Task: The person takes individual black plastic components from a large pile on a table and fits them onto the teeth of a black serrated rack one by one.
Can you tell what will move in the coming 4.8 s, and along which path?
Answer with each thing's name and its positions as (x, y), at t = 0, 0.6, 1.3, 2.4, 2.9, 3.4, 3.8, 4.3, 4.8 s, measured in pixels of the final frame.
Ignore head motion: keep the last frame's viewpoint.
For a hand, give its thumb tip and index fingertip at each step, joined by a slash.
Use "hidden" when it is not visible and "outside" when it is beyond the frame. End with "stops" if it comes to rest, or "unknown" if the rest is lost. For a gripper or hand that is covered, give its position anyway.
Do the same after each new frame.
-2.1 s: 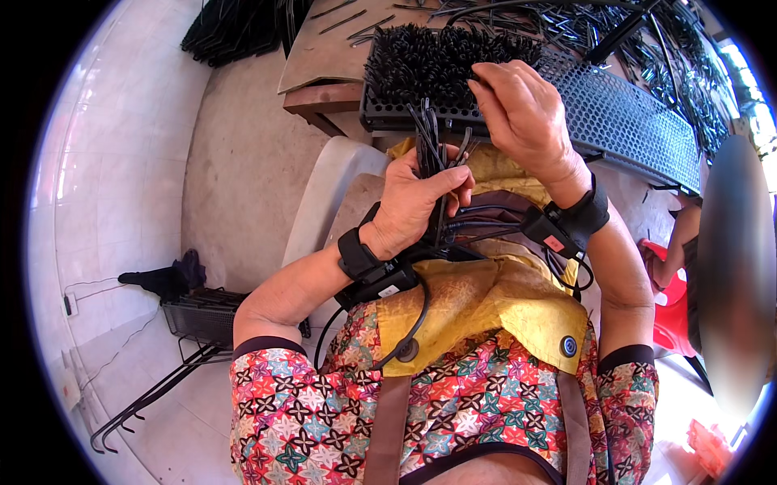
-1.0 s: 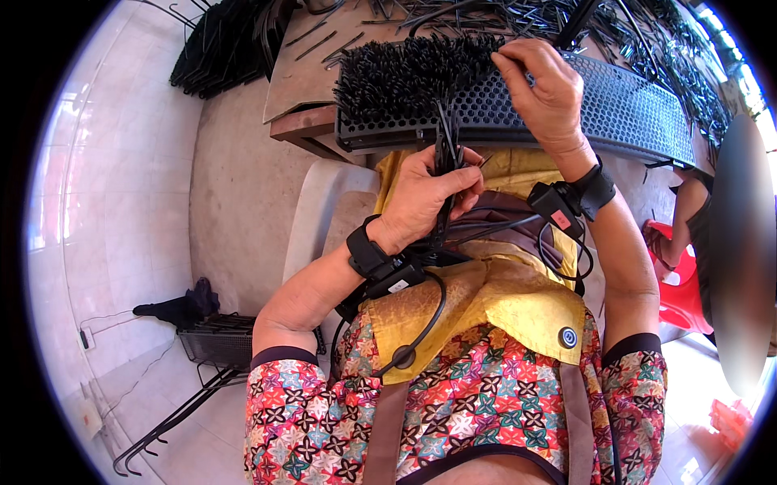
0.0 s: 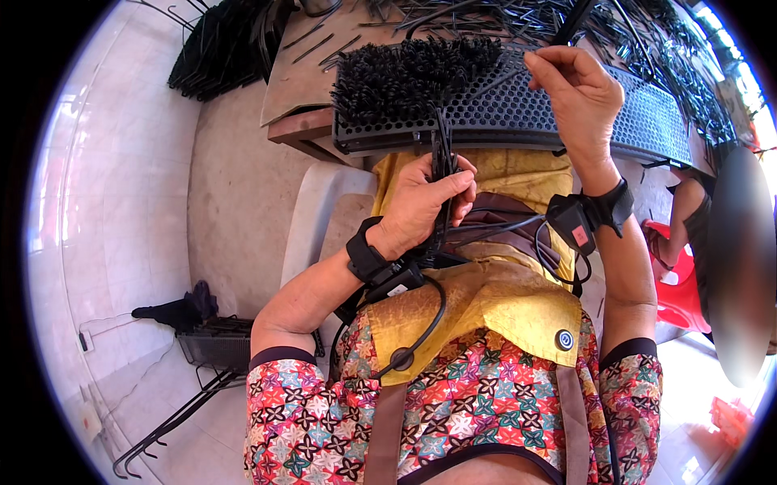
bundle of black plastic sticks: (442, 167) (446, 171) (450, 173) (455, 185) (459, 194) (452, 188) stops
black plastic stick: (500, 80) (478, 66) hidden hidden hidden hidden hidden hidden hidden
black plastic stick: hidden hidden hidden (477, 145) (488, 105) (475, 65) hidden hidden hidden
left hand: (466, 174)/(469, 171) (471, 178)/(472, 175) (468, 174)/(479, 183) (466, 164)/(482, 178) (475, 180)/(482, 194) (464, 165)/(473, 182) stops
right hand: (528, 58)/(534, 55) (486, 59)/(493, 55) (471, 56)/(476, 53) (490, 104)/(488, 105) (510, 59)/(511, 59) (484, 54)/(492, 48) (465, 96)/(458, 83) (519, 80)/(523, 72) (469, 112)/(454, 91)

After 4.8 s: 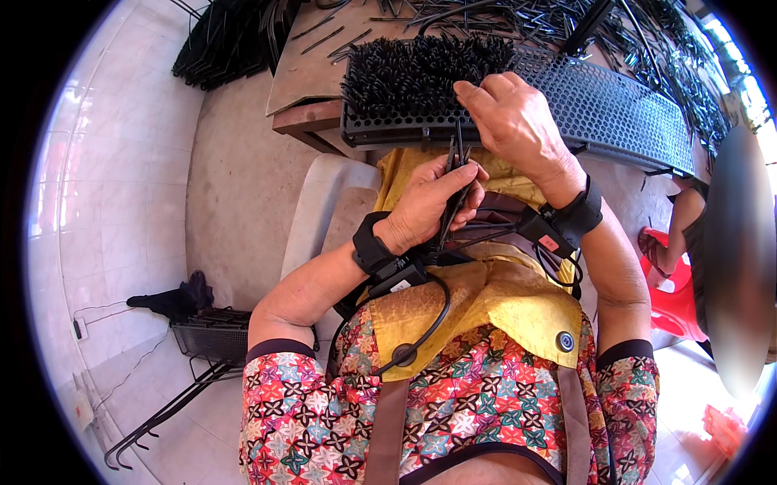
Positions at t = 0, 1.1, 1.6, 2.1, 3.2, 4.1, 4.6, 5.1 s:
bundle of black plastic sticks: (455, 182) (454, 185) (468, 176) (464, 192) (462, 202) (454, 190) (471, 114) (521, 126)
black plastic stick: hidden hidden hidden (479, 155) (483, 102) hidden hidden hidden
left hand: (470, 164)/(480, 178) (483, 190)/(479, 184) (487, 190)/(480, 182) (468, 159)/(482, 167) (471, 173)/(486, 171) (479, 177)/(480, 167) (483, 73)/(472, 60) (556, 136)/(549, 122)
right hand: (479, 111)/(465, 89) (468, 160)/(485, 150) (497, 123)/(496, 122) (490, 139)/(488, 145) (503, 89)/(511, 74) (466, 100)/(480, 89) (520, 122)/(469, 142) (556, 122)/(530, 116)

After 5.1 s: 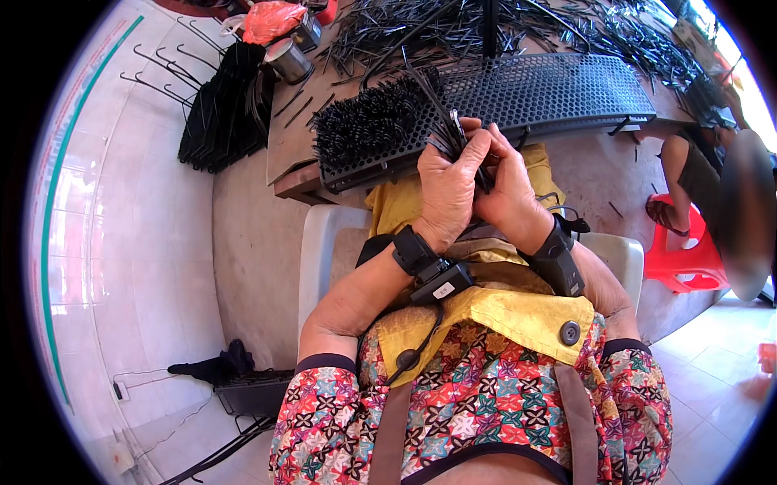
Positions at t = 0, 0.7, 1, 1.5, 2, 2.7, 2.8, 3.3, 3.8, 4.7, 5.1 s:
black perforated rack: (482, 104) (482, 104) (482, 104) (482, 104) (482, 104) (482, 104) (482, 104) (482, 104) (482, 104) (516, 155) (503, 148)
bundle of black plastic sticks: (455, 139) (467, 164) (467, 170) (477, 157) (501, 163) (515, 140) (516, 144) (515, 136) (520, 148) (506, 165) (469, 166)
few black plastic sticks: hidden (474, 131) (510, 108) (523, 106) (536, 104) (549, 100) (556, 104) hidden hidden hidden hidden
left hand: (482, 136)/(475, 126) (484, 165)/(491, 165) (488, 164)/(493, 175) (483, 137)/(508, 154) (529, 163)/(527, 152) (536, 131)/(549, 146) (537, 135)/(549, 148) (518, 122)/(529, 126) (526, 140)/(538, 146) (516, 156)/(513, 186) (477, 153)/(476, 182)
right hand: (490, 124)/(464, 128) (467, 110)/(471, 118) (525, 64)/(519, 73) (527, 77)/(524, 90) (541, 72)/(535, 85) (549, 81)/(550, 87) (559, 77)/(560, 84) (553, 162)/(543, 123) (556, 175)/(554, 143) (666, 116)/(676, 117) (665, 130)/(676, 130)

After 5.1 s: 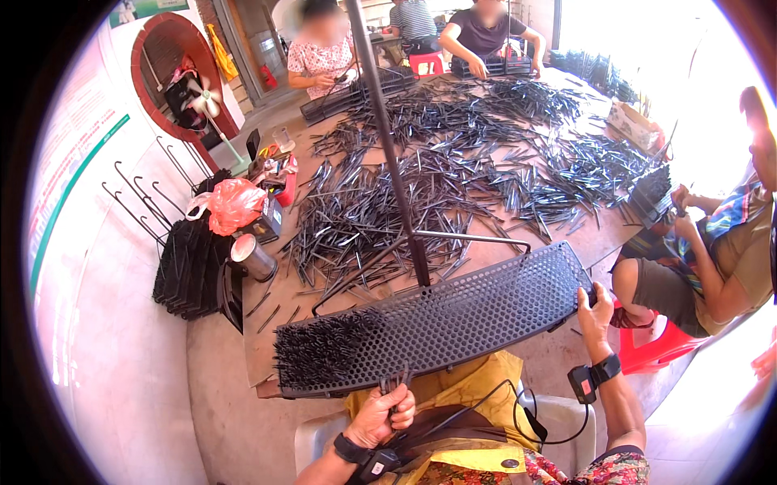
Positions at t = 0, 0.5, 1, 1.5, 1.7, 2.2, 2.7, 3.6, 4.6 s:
black perforated rack: (432, 327) (417, 330) (382, 337) stops
bundle of black plastic sticks: (393, 394) (375, 397) (382, 388) (376, 394) stops
black plastic stick: hidden hidden hidden (390, 345) (368, 305) (349, 313) hidden hidden hidden
black plastic stick: hidden hidden hidden hidden hidden hidden hidden (383, 371) (344, 304)
left hand: (399, 383)/(400, 406) (383, 393)/(390, 398) (390, 376)/(399, 377) (379, 379)/(392, 374) stops
right hand: (581, 291)/(594, 283) (564, 301)/(577, 283) (413, 352)/(412, 332) (397, 316)/(397, 305) (379, 287)/(379, 275) (355, 298)/(348, 291) (376, 354)/(378, 351) (351, 306)/(338, 298) (342, 302)/(347, 299)

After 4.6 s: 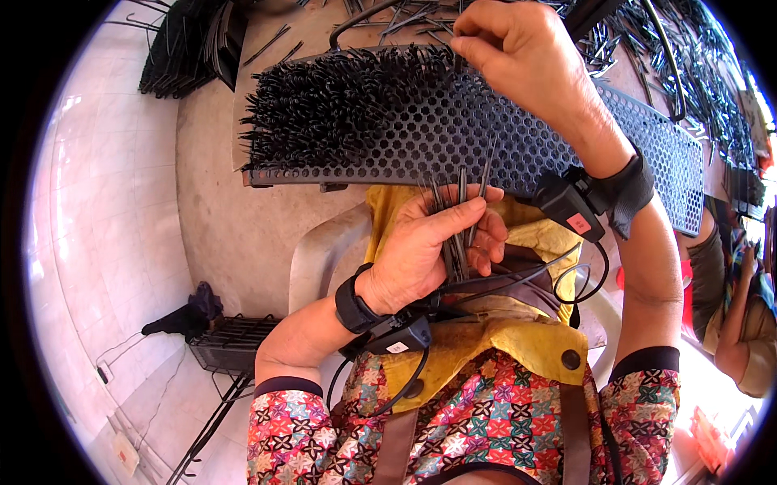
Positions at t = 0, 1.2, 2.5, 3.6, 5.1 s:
black plastic stick: hidden hidden (472, 187) (480, 56) hidden
black plastic stick: hidden hidden hidden (484, 202) (483, 52)
left hand: (473, 197)/(497, 196) (476, 198)/(511, 208) (479, 199)/(500, 200) (484, 210)/(501, 215) (467, 196)/(499, 198)
right hand: (460, 44)/(468, 43) (463, 63)/(449, 20) (510, 227)/(522, 198) (495, 35)/(493, 16) (499, 36)/(505, 11)

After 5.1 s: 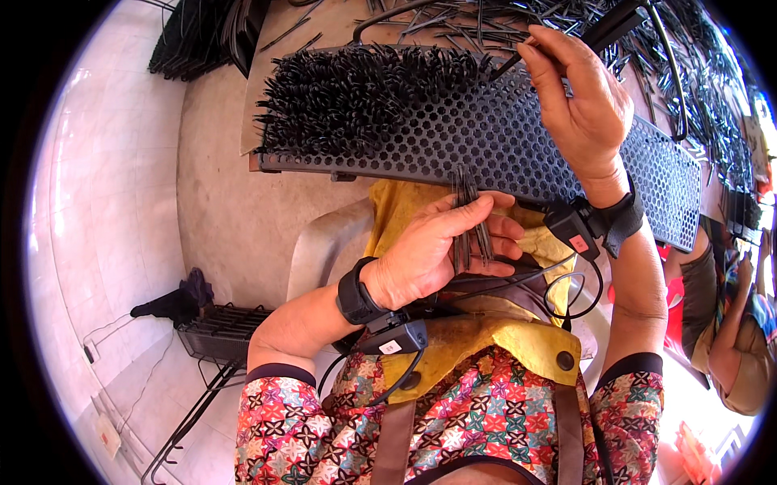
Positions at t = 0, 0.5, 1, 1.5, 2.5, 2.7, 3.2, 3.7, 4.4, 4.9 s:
black plastic stick: (510, 63) (488, 57) hidden hidden hidden hidden hidden hidden hidden hidden
black plastic stick: hidden hidden (494, 215) (528, 68) hidden hidden hidden hidden hidden hidden
black plastic stick: hidden hidden hidden hidden (486, 193) (507, 165) (489, 75) (468, 61) hidden hidden
black plastic stick: hidden hidden hidden hidden hidden (476, 230) (485, 225) (487, 215) (520, 119) (468, 77)
black plastic stick: hidden hidden hidden hidden hidden (461, 226) (467, 221) (473, 218) (476, 207) (474, 207)
left hand: (480, 198)/(510, 204) (486, 205)/(513, 207) (496, 215)/(524, 218) (478, 191)/(507, 203) (468, 179)/(508, 197) (474, 185)/(507, 205) (478, 201)/(502, 207) (485, 206)/(510, 199) (487, 203)/(515, 195) (487, 204)/(512, 193)
right hand: (526, 50)/(535, 27) (518, 66)/(506, 46) (498, 178)/(493, 160) (552, 56)/(560, 34) (508, 267)/(490, 228) (529, 164)/(539, 130) (508, 69)/(513, 42) (489, 78)/(476, 59) (550, 88)/(548, 73) (495, 98)/(472, 66)

